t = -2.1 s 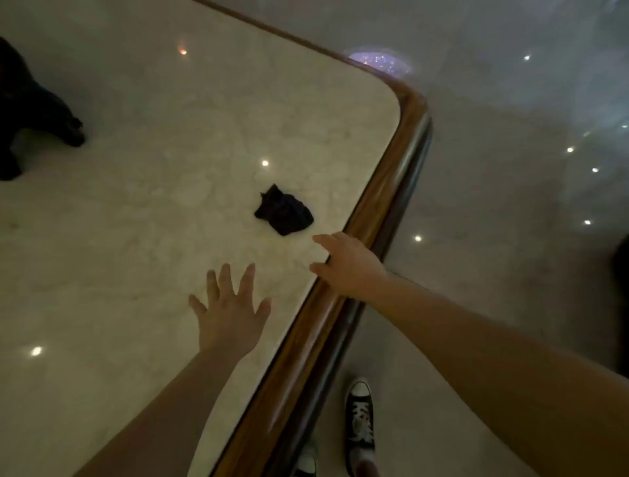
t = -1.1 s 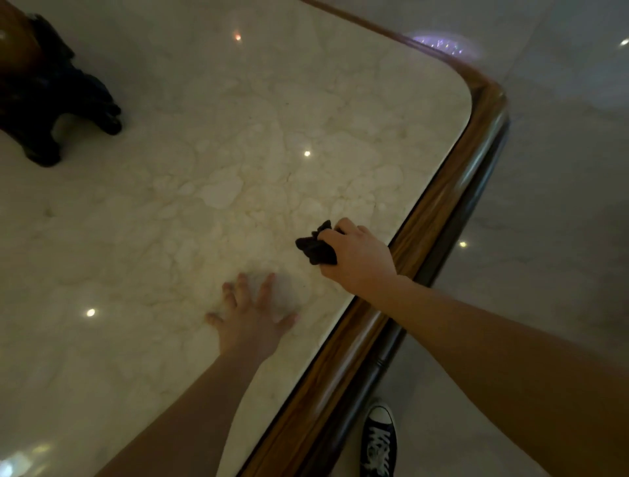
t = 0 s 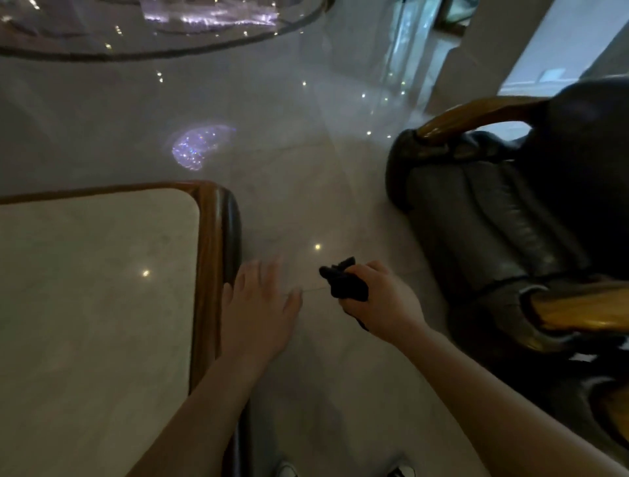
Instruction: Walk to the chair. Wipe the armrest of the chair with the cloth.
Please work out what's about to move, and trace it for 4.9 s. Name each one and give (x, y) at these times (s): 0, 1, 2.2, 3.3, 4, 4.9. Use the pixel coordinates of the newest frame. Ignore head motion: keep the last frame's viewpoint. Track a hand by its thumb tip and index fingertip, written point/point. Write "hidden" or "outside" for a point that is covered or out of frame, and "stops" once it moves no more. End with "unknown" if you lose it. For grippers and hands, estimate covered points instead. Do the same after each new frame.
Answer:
small black cloth: (346, 282) outside outside outside outside outside
left hand: (297, 286)/(276, 253) outside outside outside stops
right hand: (339, 296)/(341, 271) outside outside outside outside outside

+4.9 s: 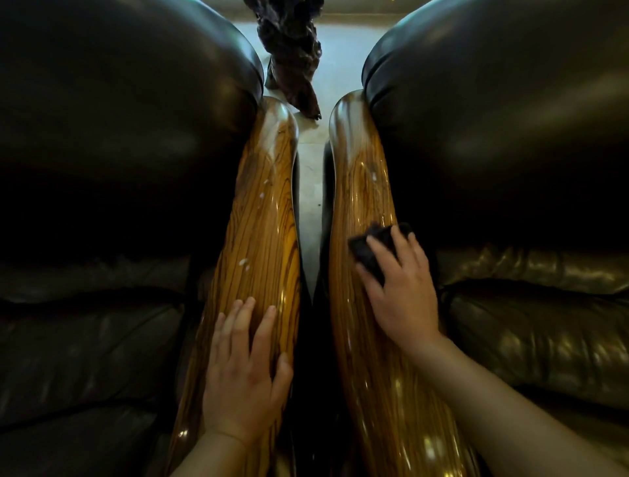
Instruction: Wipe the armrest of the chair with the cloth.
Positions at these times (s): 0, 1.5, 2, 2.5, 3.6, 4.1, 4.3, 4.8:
small black cloth: (378, 248) (360, 156) (355, 181) (351, 193) (363, 234) (379, 241) (391, 319) (367, 312)
right hand: (362, 266)/(373, 237) (338, 167)/(348, 150) (337, 199)/(341, 178) (328, 207)/(334, 192) (345, 264)/(347, 231) (364, 259)/(374, 235) (380, 319)/(375, 285) (353, 362)/(346, 325)

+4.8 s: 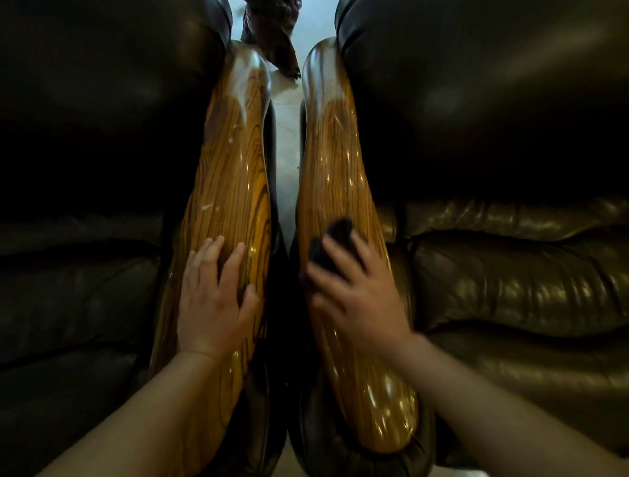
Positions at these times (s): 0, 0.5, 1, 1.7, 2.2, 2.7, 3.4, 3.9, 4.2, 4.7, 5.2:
small black cloth: (331, 250) (338, 252) (290, 236) (230, 221) (229, 178) (231, 201) (246, 119) (238, 111) (243, 152) (239, 123) (204, 102)
left hand: (249, 284)/(237, 245) (245, 289)/(230, 247) (216, 334)/(200, 294) (216, 281)/(207, 257) (214, 281)/(207, 255) (216, 269)/(206, 244) (228, 210)/(217, 184) (226, 212)/(217, 186) stops
right hand: (317, 294)/(312, 262) (321, 282)/(321, 251) (277, 243)/(280, 227) (226, 253)/(220, 231) (215, 200)/(221, 179) (214, 224)/(221, 197) (241, 103)/(247, 91) (241, 114)/(233, 101) (247, 161)/(234, 140) (237, 126)/(233, 114) (189, 136)/(183, 133)

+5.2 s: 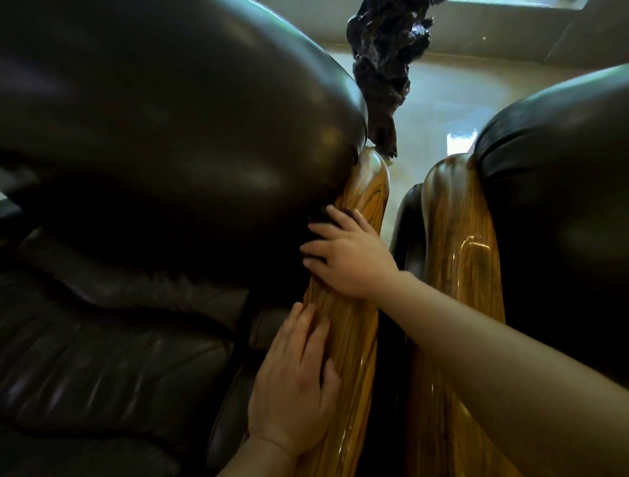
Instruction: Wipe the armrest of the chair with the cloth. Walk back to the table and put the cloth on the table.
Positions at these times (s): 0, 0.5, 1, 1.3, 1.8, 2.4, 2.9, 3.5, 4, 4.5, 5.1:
small black cloth: (328, 218) (350, 207) (351, 217) (352, 262) (349, 264) (312, 327) (296, 430) outside outside outside hidden
left hand: (329, 360)/(323, 321) (330, 362)/(326, 321) (329, 359)/(325, 321) (328, 360)/(323, 321) (323, 358)/(323, 325) outside/(293, 442) outside outside outside unknown
right hand: (306, 252)/(298, 242) (342, 217)/(347, 198) (333, 230)/(333, 211) (333, 281)/(332, 258) (336, 284)/(334, 259) (289, 367)/(289, 329) outside/(260, 452) outside outside unknown

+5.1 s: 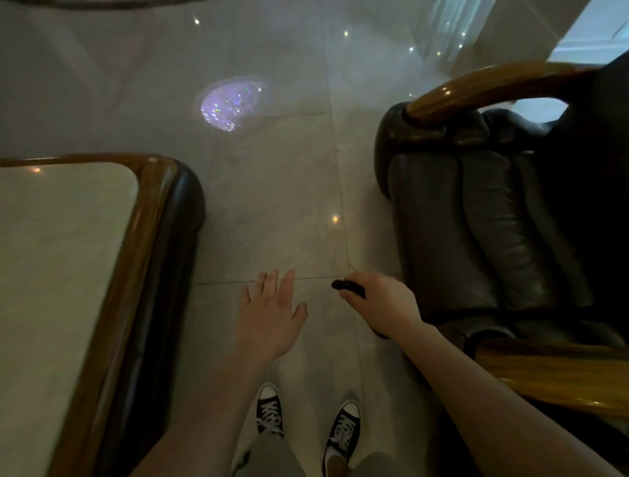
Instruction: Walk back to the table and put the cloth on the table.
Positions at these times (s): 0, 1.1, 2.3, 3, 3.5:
small black cloth: (351, 289) (136, 293) (20, 309) (54, 294) (31, 297)
left hand: (304, 299)/(288, 267) (84, 341)/(67, 309) outside (58, 338)/(40, 334) (34, 330)/(20, 328)
right hand: (342, 287)/(342, 284) (120, 294)/(134, 302) (8, 313)/(22, 311) (55, 306)/(56, 292) (25, 300)/(27, 284)

